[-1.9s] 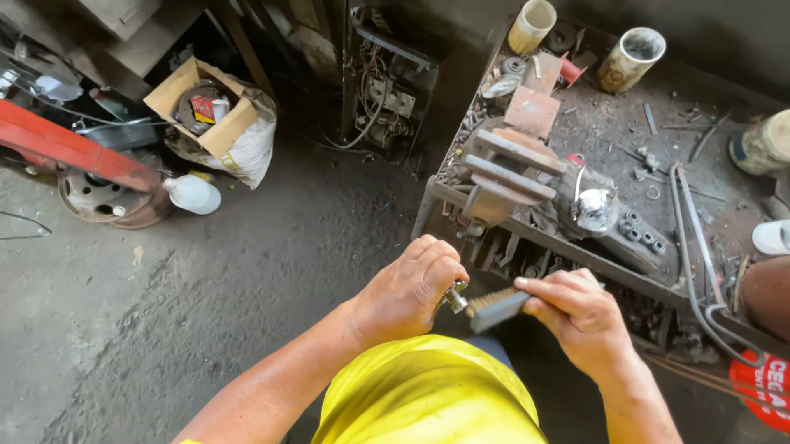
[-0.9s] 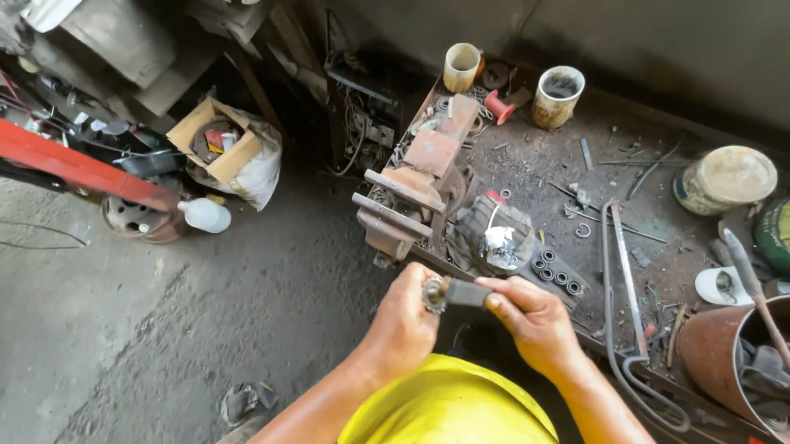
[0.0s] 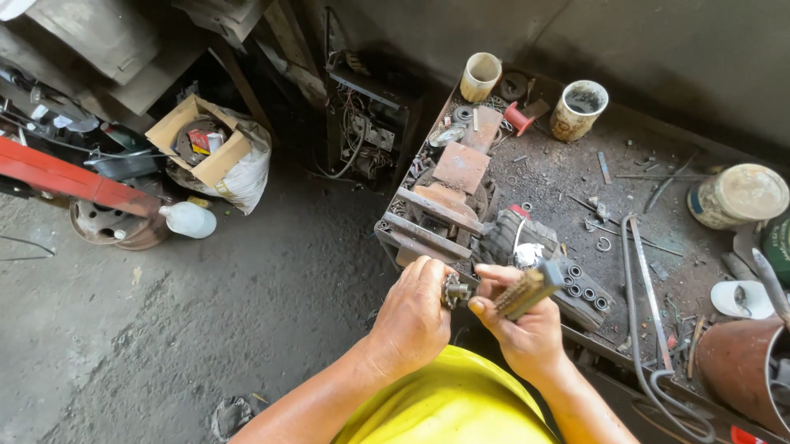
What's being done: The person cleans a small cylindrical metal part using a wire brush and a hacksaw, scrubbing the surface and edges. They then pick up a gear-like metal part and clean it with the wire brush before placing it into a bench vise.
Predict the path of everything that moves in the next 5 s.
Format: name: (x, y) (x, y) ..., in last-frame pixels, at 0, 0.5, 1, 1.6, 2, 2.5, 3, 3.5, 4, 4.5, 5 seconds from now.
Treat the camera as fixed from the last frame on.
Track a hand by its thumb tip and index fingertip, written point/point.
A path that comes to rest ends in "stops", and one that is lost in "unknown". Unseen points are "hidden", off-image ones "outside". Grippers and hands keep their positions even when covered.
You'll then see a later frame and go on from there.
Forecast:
small cylindrical metal gear part: (456, 292) (453, 288) (462, 295) (467, 318) (476, 328) (460, 314) (465, 317) (464, 299) (462, 305) (468, 309) (482, 321)
wire brush with dark handle: (527, 292) (507, 286) (514, 284) (530, 293) (525, 287) (500, 268) (521, 275) (514, 262) (510, 265) (520, 282) (537, 298)
left hand: (432, 307)/(447, 285) (431, 302)/(449, 283) (439, 307)/(460, 285) (482, 343)/(474, 339) (487, 350)/(490, 347) (482, 337)/(472, 330) (481, 341)/(482, 329) (478, 324)/(483, 317) (472, 326)/(481, 307) (479, 331)/(493, 327) (498, 344)/(501, 339)
right hand: (475, 302)/(479, 284) (465, 301)/(464, 278) (475, 297)/(477, 301) (487, 322)/(477, 298) (487, 316)/(477, 308) (472, 313)/(465, 297) (482, 311)/(464, 295) (481, 297)/(468, 277) (467, 298)/(466, 291) (487, 300)/(463, 281) (494, 313)/(483, 300)

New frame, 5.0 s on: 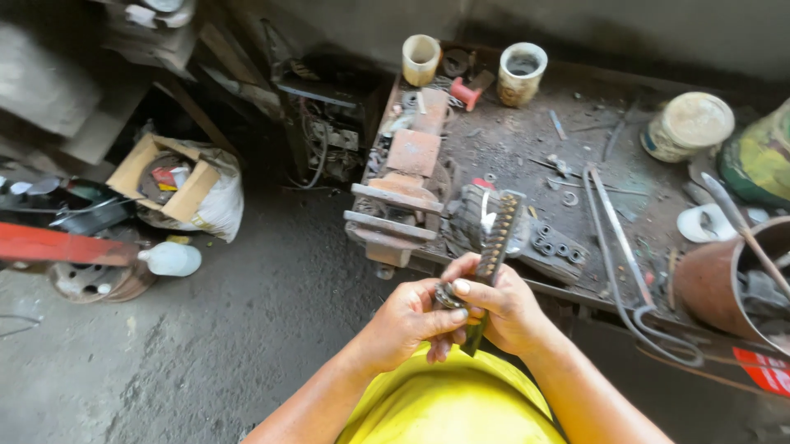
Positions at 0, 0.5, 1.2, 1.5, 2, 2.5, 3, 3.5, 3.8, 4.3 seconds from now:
small cylindrical metal gear part: (448, 296) (447, 290) (401, 279) (393, 280) (391, 284) (415, 271) (403, 286) (406, 293) (407, 286) (404, 286)
wire brush with dark handle: (491, 263) (562, 286) (524, 236) (520, 237) (517, 246) stops
left hand: (465, 315)/(470, 310) (448, 288)/(464, 286) (377, 257)/(421, 271) (371, 256)/(418, 278) (371, 258)/(417, 277) (395, 270)/(412, 250) (409, 312)/(403, 263) (419, 324)/(401, 278) (414, 318)/(391, 266) (407, 321)/(390, 264)
right hand: (457, 286)/(447, 276) (551, 308)/(561, 284) (509, 268)/(534, 241) (508, 266)/(536, 234) (475, 279)/(478, 250) (412, 298)/(416, 272) (419, 306)/(393, 297) (424, 309)/(393, 309) (418, 308)/(403, 297) (411, 314)/(407, 288)

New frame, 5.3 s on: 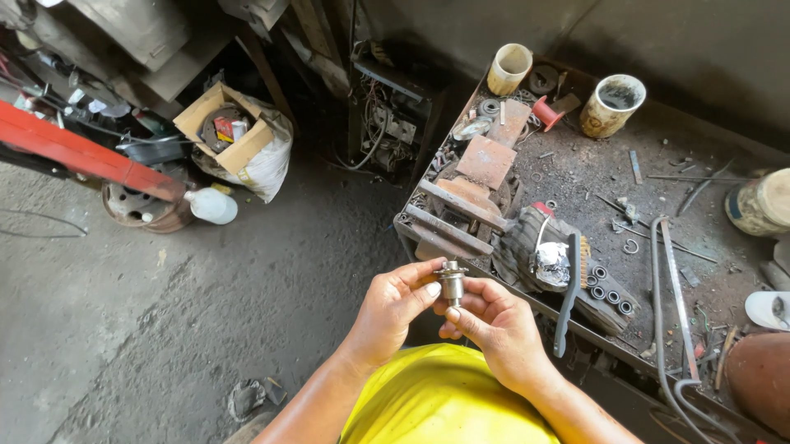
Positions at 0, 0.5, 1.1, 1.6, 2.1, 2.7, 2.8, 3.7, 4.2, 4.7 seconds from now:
small cylindrical metal gear part: (451, 282) (450, 273) (466, 217) (459, 216) stops
bench vise handle: hidden hidden (427, 274) (427, 274) (389, 262) (428, 276) (390, 253) (432, 276) (398, 261) (392, 260)
left hand: (438, 288)/(448, 263) (436, 259)/(451, 255) (469, 219)/(476, 210) (457, 218)/(464, 210) stops
right hand: (450, 314)/(449, 288) (447, 296)/(448, 277) (482, 255)/(495, 231) (434, 315)/(448, 292) (385, 283)/(405, 262) (409, 291)/(446, 271) (387, 284)/(420, 259) (417, 283)/(454, 286) (401, 260)/(397, 256) (392, 258)/(388, 255)

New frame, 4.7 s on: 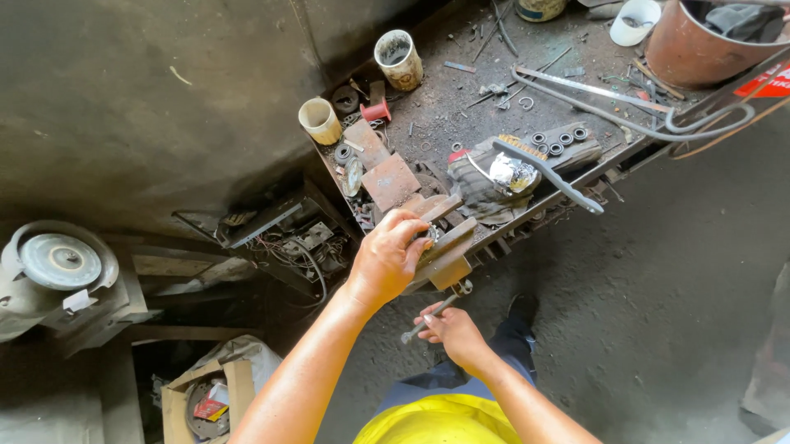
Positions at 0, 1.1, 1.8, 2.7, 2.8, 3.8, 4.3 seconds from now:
bench vise handle: (431, 318) (489, 272) (463, 295) (436, 321) (479, 288) (482, 276) hidden
left hand: (427, 240)/(426, 228) (417, 247)/(411, 230) (423, 245)/(422, 231) (422, 247)/(423, 232) (423, 245)/(423, 231) (430, 257)/(431, 223) (518, 359)/(546, 350)
right hand: (428, 315)/(423, 318) (499, 292)/(499, 288) (444, 334)/(442, 306) (489, 282)/(492, 253) (486, 287)/(488, 259) (537, 312)/(529, 300) (583, 414)/(580, 399)

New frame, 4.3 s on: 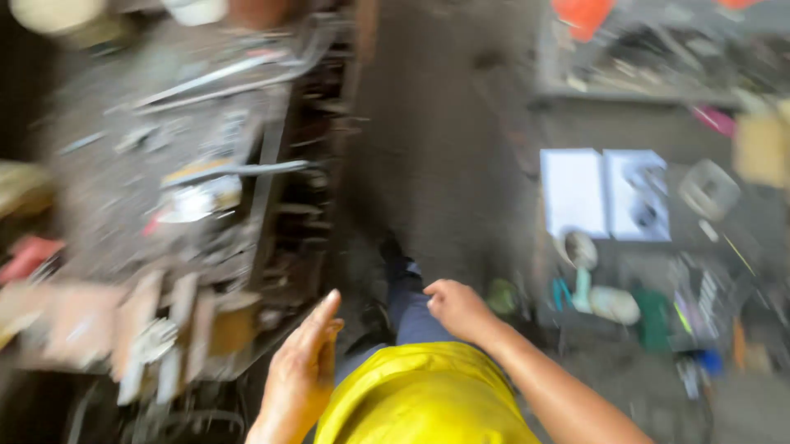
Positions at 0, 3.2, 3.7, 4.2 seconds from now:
hammer with wooden handle: hidden (776, 311) outside outside
dark metal punch: hidden (628, 318) (628, 318) (652, 354)
right hand: (434, 300)/(428, 291) (785, 351)/outside (782, 417)/outside outside

